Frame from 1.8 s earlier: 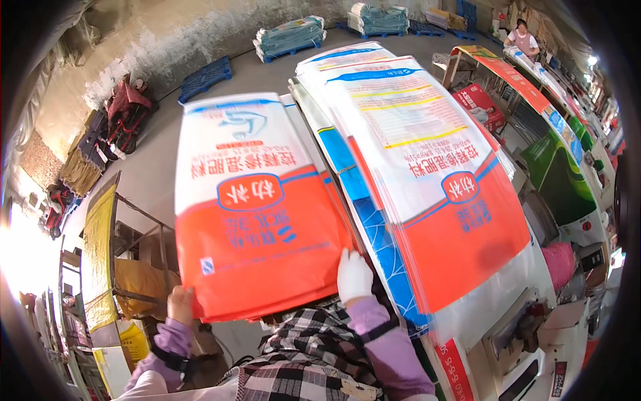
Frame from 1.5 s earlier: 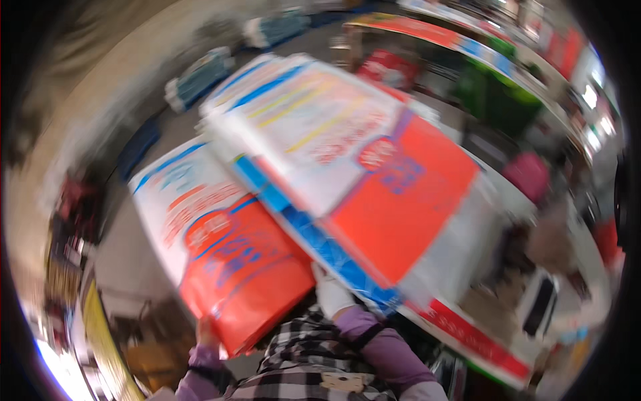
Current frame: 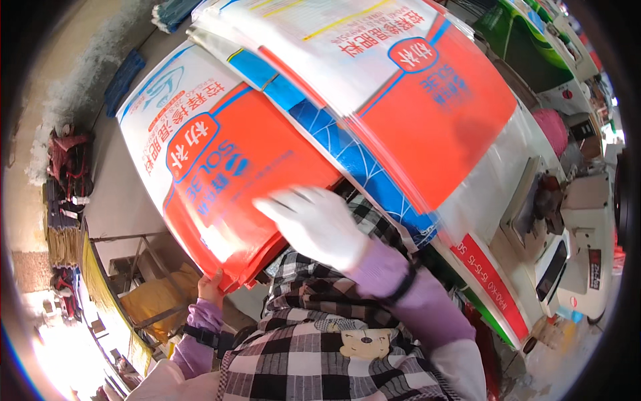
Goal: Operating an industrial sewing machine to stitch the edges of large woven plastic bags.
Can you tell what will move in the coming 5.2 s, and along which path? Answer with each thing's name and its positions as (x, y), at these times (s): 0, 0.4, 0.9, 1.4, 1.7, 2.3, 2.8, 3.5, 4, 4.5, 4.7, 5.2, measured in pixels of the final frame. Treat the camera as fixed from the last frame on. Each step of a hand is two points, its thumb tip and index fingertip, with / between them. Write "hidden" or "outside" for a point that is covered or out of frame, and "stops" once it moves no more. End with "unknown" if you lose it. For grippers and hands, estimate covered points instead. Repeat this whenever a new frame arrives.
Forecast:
orange and white woven bag: (198, 150) (216, 146) (206, 147) stops
orange and white woven bag: (401, 65) (401, 65) (401, 65) (400, 55) (391, 51) (399, 51) (390, 51) (401, 53) (351, 66) (363, 75) (356, 77) (300, 59)
left hand: (218, 269)/(222, 266) (232, 262)/(225, 251) (391, 232)/(409, 194) (471, 182)/(468, 175) (468, 178)/(471, 170) (468, 164)/(467, 165) (440, 162)/(436, 152) (458, 148)/(444, 142) (291, 182)/(284, 184) (303, 164)/(285, 163) (301, 172)/(275, 165) (276, 4)/outside
right hand: (285, 220)/(274, 200) (334, 190)/(337, 168) (347, 265)/(350, 260) (505, 240)/(500, 237) (466, 188)/(459, 187) (491, 204)/(499, 202) (451, 173)/(452, 166) (456, 170)/(449, 166) (452, 159)/(479, 138) (487, 187)/(501, 172) (485, 172)/(487, 164) (368, 174)/(372, 137)

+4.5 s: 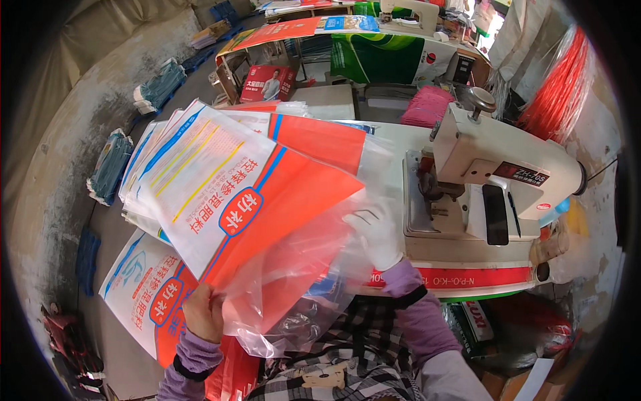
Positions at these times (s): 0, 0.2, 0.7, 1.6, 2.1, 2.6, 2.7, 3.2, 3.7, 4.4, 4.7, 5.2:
orange and white woven bag: (242, 209) (241, 211) (199, 219) (351, 208) (358, 140) (363, 199) (347, 195) (355, 212) (384, 188) (348, 190) (334, 184) (349, 200)
left hand: (223, 294)/(212, 298) (227, 299)/(209, 301) (160, 206)/(158, 194) (386, 184)/(399, 189) (321, 227)/(315, 220) (383, 306)/(386, 290) (381, 304)/(389, 298) (358, 337)/(363, 325) (380, 203)/(377, 200) (357, 293)/(361, 270) (344, 251)/(358, 239) (378, 314)/(378, 306)
right hand: (357, 225)/(357, 208) (356, 214)/(356, 205) (241, 285)/(229, 267) (407, 313)/(407, 302) (405, 241)/(410, 224) (403, 262)/(396, 248) (396, 277)/(387, 263) (392, 302)/(403, 279) (408, 269)/(419, 242) (389, 305)/(385, 289) (384, 304)/(378, 286) (374, 314)/(372, 298)

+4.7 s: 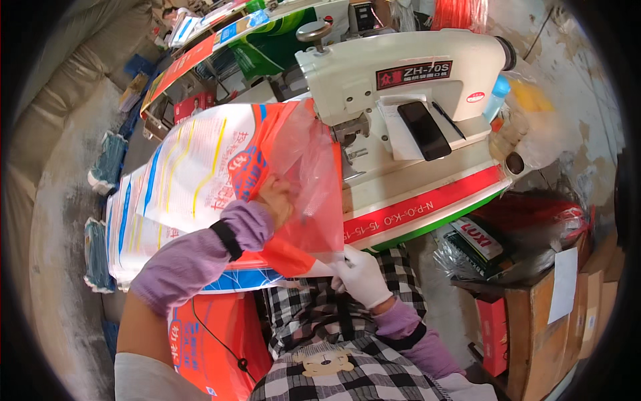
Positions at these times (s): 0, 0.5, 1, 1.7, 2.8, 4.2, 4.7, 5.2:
orange and white woven bag: (240, 175) (248, 182) (249, 179) (248, 164) (237, 185) (187, 215) (177, 229) (206, 247)
left hand: (292, 230)/(300, 213) (339, 277)/(337, 268) (315, 278)/(319, 274) (175, 151)/(184, 110) (340, 193)/(341, 152) (157, 264)/(157, 261) (176, 302)/(153, 278) (237, 202)/(226, 186)
right hand: (340, 264)/(328, 249) (338, 278)/(331, 263) (349, 236)/(358, 200) (343, 200)/(350, 175) (349, 279)/(352, 290) (263, 295)/(269, 288) (260, 197)/(249, 174) (313, 213)/(307, 215)

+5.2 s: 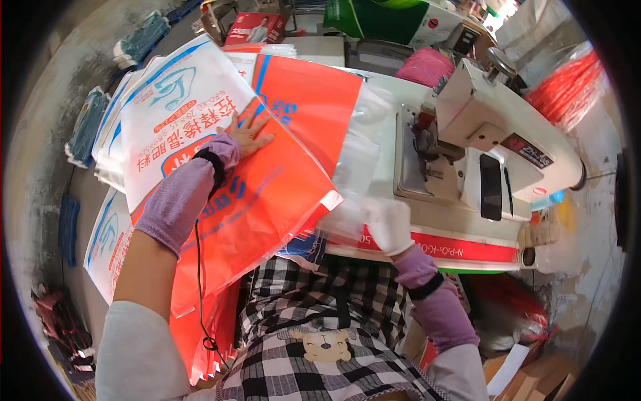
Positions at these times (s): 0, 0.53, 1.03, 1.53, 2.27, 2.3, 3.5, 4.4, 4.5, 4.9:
orange and white woven bag: (205, 175) (166, 172) (99, 293) (124, 276) stops
orange and white woven bag: (285, 105) (285, 105) (285, 105) (285, 105) (285, 105) (285, 105) (225, 128) (231, 121) (231, 120) (235, 122)
left hand: (266, 145)/(259, 121) (201, 292)/(191, 291) (169, 382)/(164, 373) (172, 357)/(169, 351) (277, 264)/(275, 253) (278, 269)/(277, 258) (328, 177)/(318, 176) (332, 188)/(337, 181) (333, 193)/(338, 184) (307, 174)/(310, 175)
right hand: (357, 203)/(349, 201) (329, 193)/(323, 172) (220, 254)/(207, 246) (384, 299)/(378, 294) (392, 299)/(390, 295) (391, 301)/(389, 297) (356, 165)/(355, 157) (350, 180)/(340, 183) (341, 176)/(330, 183) (342, 189)/(349, 183)

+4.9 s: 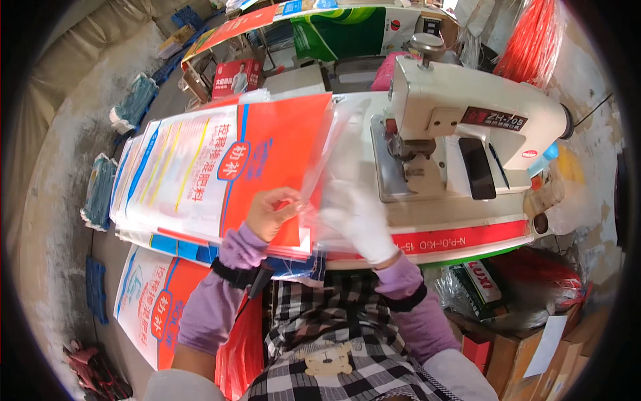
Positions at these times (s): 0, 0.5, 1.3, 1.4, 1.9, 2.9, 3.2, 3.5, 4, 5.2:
orange and white woven bag: (230, 168) (230, 172) (233, 171) (225, 181) (225, 204) (192, 207) (284, 192) (297, 191) (301, 142) (293, 170)
left hand: (297, 201)/(301, 201) (288, 213)/(281, 217) (271, 215)/(268, 211) (261, 236)/(253, 235) (202, 298)/(202, 294) (152, 108)/(155, 102) (347, 133)/(359, 134) (369, 145)/(382, 148) (362, 157)/(367, 150) (384, 287)/(382, 266)
right hand: (330, 208)/(336, 200) (296, 228)/(294, 223) (276, 241)/(279, 233) (262, 253)/(267, 249) (335, 193)/(359, 167) (245, 268)/(241, 254) (406, 271)/(406, 257) (409, 279)/(410, 268) (397, 237)/(395, 224) (387, 264)/(375, 264)

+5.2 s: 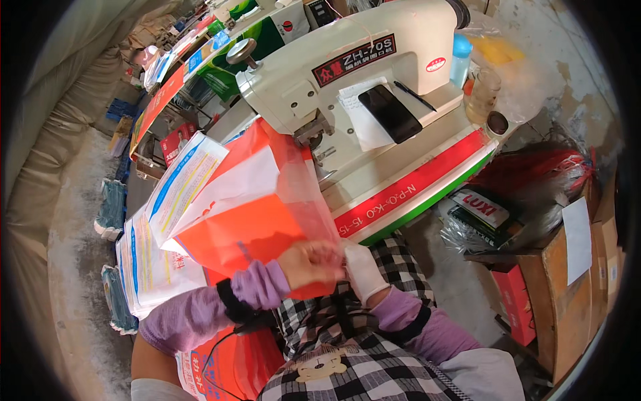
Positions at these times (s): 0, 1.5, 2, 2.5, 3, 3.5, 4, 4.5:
orange and white woven bag: (240, 206) (238, 206) (235, 208) (236, 214) (218, 204) (232, 190) (201, 226) (199, 239)
left hand: (337, 270)/(335, 252) (312, 261)/(313, 254) (366, 310)/(361, 308) (337, 319)/(330, 294) (248, 227)/(255, 225) (149, 179)/(152, 151) (114, 251)/(114, 240) (281, 188)/(278, 176)
right hand: (339, 248)/(329, 253) (340, 271)/(339, 232) (323, 177)/(322, 153) (335, 254)/(333, 228) (338, 218)/(335, 184) (321, 205)/(324, 194) (301, 286)/(301, 284) (332, 292)/(342, 294)

